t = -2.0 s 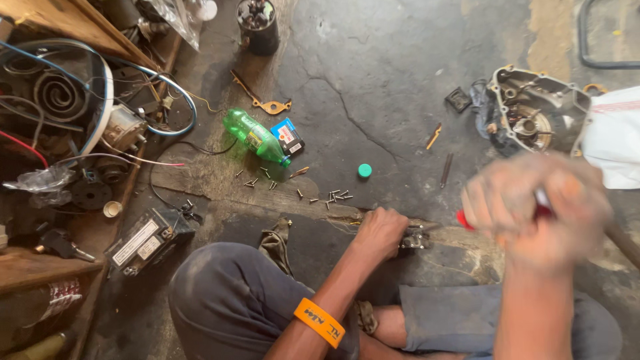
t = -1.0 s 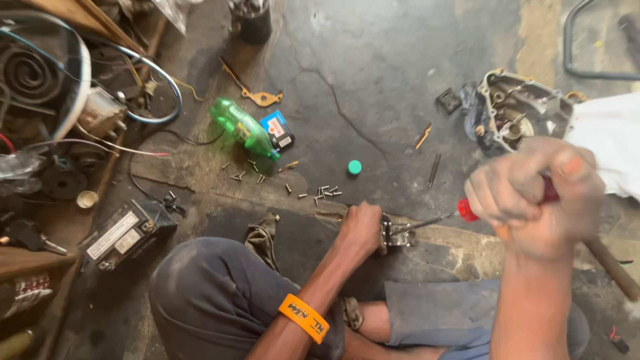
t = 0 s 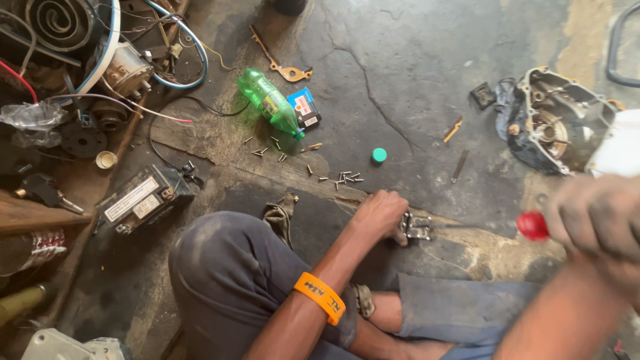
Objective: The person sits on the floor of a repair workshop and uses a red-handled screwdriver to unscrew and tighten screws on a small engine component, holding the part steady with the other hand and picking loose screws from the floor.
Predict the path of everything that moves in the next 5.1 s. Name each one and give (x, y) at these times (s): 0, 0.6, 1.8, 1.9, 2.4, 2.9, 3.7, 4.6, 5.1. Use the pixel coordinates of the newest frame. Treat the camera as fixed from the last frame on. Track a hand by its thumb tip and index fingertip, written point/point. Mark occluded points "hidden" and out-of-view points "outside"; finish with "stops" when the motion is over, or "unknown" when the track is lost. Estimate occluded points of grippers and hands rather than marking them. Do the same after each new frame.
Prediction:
red-handled screwdriver: (528, 225) (545, 232) (535, 216) (544, 216) (534, 206) (554, 269) (462, 347) (451, 346) (450, 349)
left hand: (400, 244)/(392, 217) (401, 247)/(392, 221) (400, 236)/(396, 215) (395, 222)/(397, 210) (426, 223)/(427, 205) (390, 216)/(395, 205) (400, 239)/(394, 216) (396, 243)/(394, 210) (396, 243)/(393, 211)
right hand: (622, 244)/(635, 254) (603, 258)/(596, 272) outside/(625, 222) outside outside outside outside outside outside

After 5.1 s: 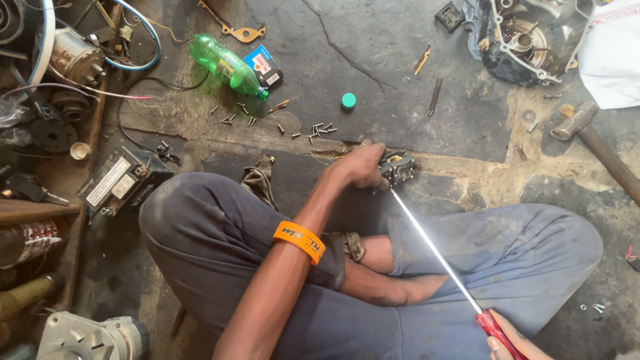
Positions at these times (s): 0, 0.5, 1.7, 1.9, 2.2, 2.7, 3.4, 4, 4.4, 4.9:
red-handled screwdriver: (460, 286) (461, 286) (431, 299) (458, 277) (421, 203) (418, 166) (414, 189) (415, 179) (407, 201) (400, 209)
small dark metal engine component: (394, 168) (394, 168) (391, 171) (389, 157) (336, 122) (334, 91) (335, 100) (338, 100) (338, 106) (338, 105)
left hand: (385, 189)/(379, 159) (385, 190)/(379, 158) (380, 193)/(379, 162) (374, 176)/(373, 145) (328, 133)/(324, 111) (329, 104)/(321, 76) (323, 113)/(322, 85) (328, 115)/(325, 88) (326, 127)/(324, 90) (338, 125)/(324, 89)
right hand: (489, 337)/(488, 313) (487, 337)/(486, 311) (443, 353)/(440, 325) (481, 327)/(484, 294) (456, 247)/(458, 214) (452, 205)/(455, 180) (450, 218)/(435, 207) (446, 221)/(455, 193) (433, 234)/(429, 212) (428, 244)/(416, 231)

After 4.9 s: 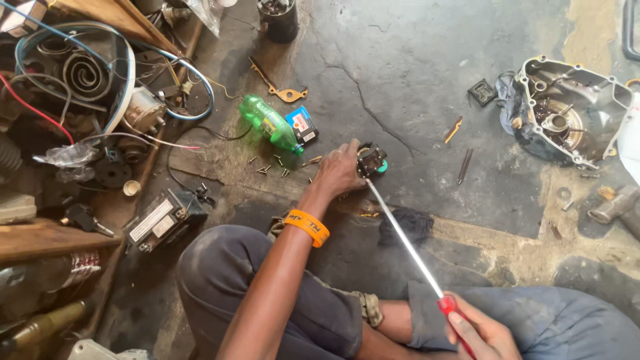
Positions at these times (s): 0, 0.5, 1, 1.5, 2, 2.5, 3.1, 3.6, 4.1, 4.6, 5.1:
red-handled screwdriver: (424, 271) (435, 263) (442, 260) (456, 252) (445, 263) (432, 246) (438, 249) (435, 246) (462, 239) (468, 246) (455, 256)
small dark metal engine component: (368, 161) (371, 158) (372, 159) (375, 164) (374, 162) (377, 151) (380, 150) (381, 152) (384, 156) (386, 162) (384, 162)
left hand: (367, 179)/(357, 145) (370, 176)/(358, 146) (370, 176)/(359, 148) (372, 181)/(364, 149) (371, 178)/(362, 146) (373, 165)/(367, 132) (378, 166)/(373, 130) (379, 166)/(374, 131) (379, 161)/(372, 141) (381, 167)/(373, 144) (377, 167)/(373, 147)
right hand: (452, 315)/(440, 297) (456, 309)/(462, 284) (468, 308)/(474, 277) (491, 305)/(492, 269) (479, 305)/(465, 288) (453, 290)/(452, 271) (460, 293)/(465, 271) (461, 295)/(464, 273) (497, 292)/(503, 266) (505, 293)/(508, 266) (498, 307)/(487, 289)

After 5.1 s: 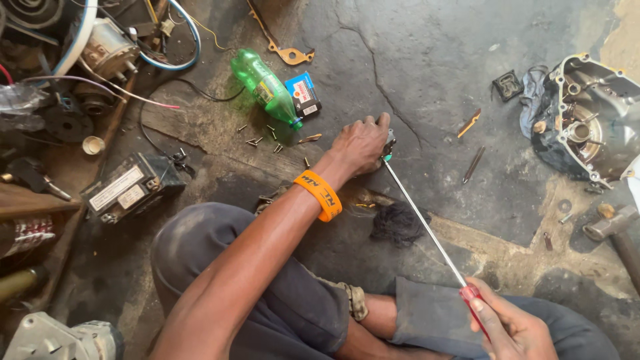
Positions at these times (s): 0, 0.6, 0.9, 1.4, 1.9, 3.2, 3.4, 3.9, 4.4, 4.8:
red-handled screwdriver: (442, 251) (446, 252) (448, 249) (451, 244) (456, 241) (445, 241) (450, 239) (453, 238) (434, 239) (446, 240)
small dark metal engine component: (385, 144) (387, 138) (389, 138) (388, 139) (391, 141) (391, 136) (390, 135) (391, 139) (390, 130) (391, 127)
left hand: (376, 148)/(376, 126) (390, 157)/(382, 111) (393, 155)/(383, 116) (391, 152)/(381, 117) (390, 158)/(383, 119) (396, 148)/(382, 116) (395, 149)/(381, 115) (396, 152)/(381, 121) (392, 143)/(380, 113) (406, 139)/(385, 111)
right hand: (477, 307)/(468, 287) (470, 302)/(476, 278) (469, 300)/(476, 275) (469, 298)/(481, 272) (485, 295)/(489, 272) (462, 291)/(468, 268) (468, 293)/(477, 265) (479, 296)/(489, 273) (454, 291)/(445, 272) (462, 289)/(470, 268)

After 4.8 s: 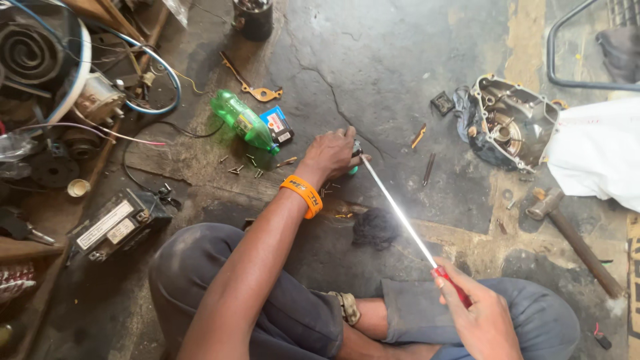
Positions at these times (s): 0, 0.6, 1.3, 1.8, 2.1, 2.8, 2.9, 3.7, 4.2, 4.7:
red-handled screwdriver: (417, 239) (414, 235) (417, 230) (425, 228) (419, 236) (407, 236) (409, 236) (412, 237) (426, 267) (431, 281)
small dark metal engine component: (355, 149) (356, 149) (356, 149) (358, 150) (359, 151) (358, 150) (358, 150) (353, 150) (367, 163) (373, 178)
left hand: (369, 158)/(348, 136) (366, 156)/(349, 137) (364, 156)/(348, 138) (365, 158)/(349, 139) (367, 162)/(350, 139) (371, 160)/(349, 139) (371, 159)/(349, 139) (356, 156)/(343, 139) (371, 172)/(361, 149) (360, 201)/(368, 163)
right hand: (439, 281)/(442, 261) (436, 279)/(437, 260) (443, 278)/(446, 254) (459, 269)/(456, 248) (446, 277)/(440, 259) (432, 281)/(425, 265) (435, 280)/(428, 263) (439, 272)/(423, 261) (444, 314)/(441, 289) (452, 323)/(455, 298)

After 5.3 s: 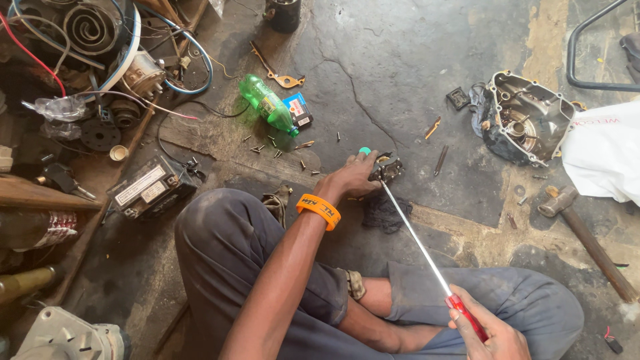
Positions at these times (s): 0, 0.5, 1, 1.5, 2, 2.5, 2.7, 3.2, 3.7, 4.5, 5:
red-handled screwdriver: (434, 267) (432, 269) (447, 273) (423, 193) (422, 169) stops
small dark metal engine component: (385, 169) (384, 172) (379, 175) (401, 159) (395, 213) (392, 210) (394, 213) (391, 214) (396, 213) (397, 220) (395, 218)
left hand: (379, 188)/(375, 151) (368, 192)/(373, 151) (361, 186)/(375, 155) (385, 176)/(393, 151) (371, 221)/(395, 192) (369, 209)/(379, 194) (367, 211)/(381, 193) (363, 209)/(379, 186) (368, 209)/(379, 194) (379, 207)/(384, 197) (375, 212)/(377, 191)
right hand: (453, 312)/(458, 290) (453, 318)/(457, 296) (464, 321)/(467, 295) (427, 251)/(442, 219) (405, 231)/(413, 212) (406, 234)/(413, 210) (411, 231)/(417, 209) (417, 229)/(417, 210) (420, 230)/(426, 218) (427, 224)/(417, 233) (424, 227)/(424, 222)

